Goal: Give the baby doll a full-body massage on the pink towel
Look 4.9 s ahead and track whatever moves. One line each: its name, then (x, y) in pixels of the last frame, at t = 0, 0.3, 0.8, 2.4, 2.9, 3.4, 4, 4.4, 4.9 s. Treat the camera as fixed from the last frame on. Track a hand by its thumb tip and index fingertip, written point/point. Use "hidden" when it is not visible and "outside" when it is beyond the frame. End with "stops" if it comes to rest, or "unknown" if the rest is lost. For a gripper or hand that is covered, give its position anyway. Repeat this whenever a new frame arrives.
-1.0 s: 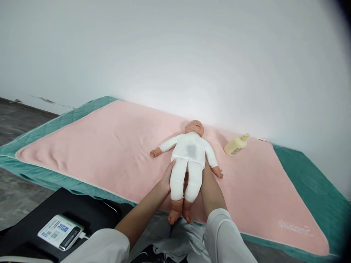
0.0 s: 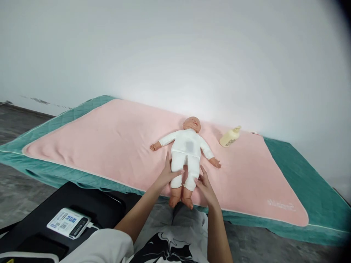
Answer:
left hand: (183, 167)/(179, 153) (181, 174)/(176, 154) unknown
right hand: (196, 178)/(201, 164) (192, 181)/(198, 164) (195, 179)/(199, 164) (202, 119)/(200, 121) (196, 118)/(193, 119) (191, 120)/(194, 118) (193, 120)/(194, 119) stops

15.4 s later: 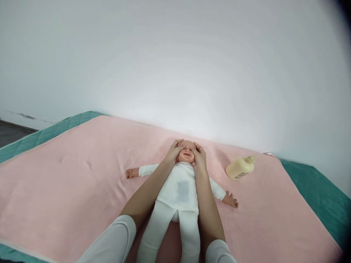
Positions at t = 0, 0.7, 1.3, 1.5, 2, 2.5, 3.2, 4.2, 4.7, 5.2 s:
left hand: (186, 145)/(184, 141) (184, 143)/(184, 140) (183, 143)/(183, 139) (183, 141)/(185, 140) (187, 149)/(183, 141) (187, 160)/(181, 142) (187, 157)/(182, 142) (186, 156)/(182, 142) (184, 155)/(182, 142) (185, 157)/(181, 142)
right hand: (191, 146)/(193, 143) (193, 147)/(194, 143) (194, 148)/(194, 143) (195, 146)/(194, 143) (193, 151)/(195, 144) (188, 160)/(198, 145) (188, 158)/(197, 146) (191, 158)/(197, 146) (195, 158)/(197, 146) unknown

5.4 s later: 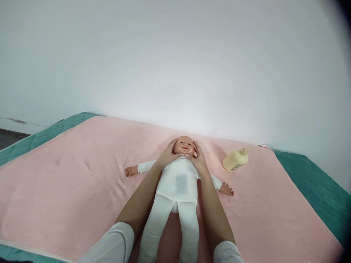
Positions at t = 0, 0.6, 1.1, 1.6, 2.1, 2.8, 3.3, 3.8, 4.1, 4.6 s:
right hand: (186, 154)/(194, 141) (188, 152)/(195, 141) (193, 152)/(196, 142) (195, 149)/(196, 143) (187, 154)/(194, 141) (187, 153)/(194, 141) (190, 152)/(194, 142) (192, 152)/(195, 142) (192, 152)/(194, 142) (186, 154)/(194, 141)

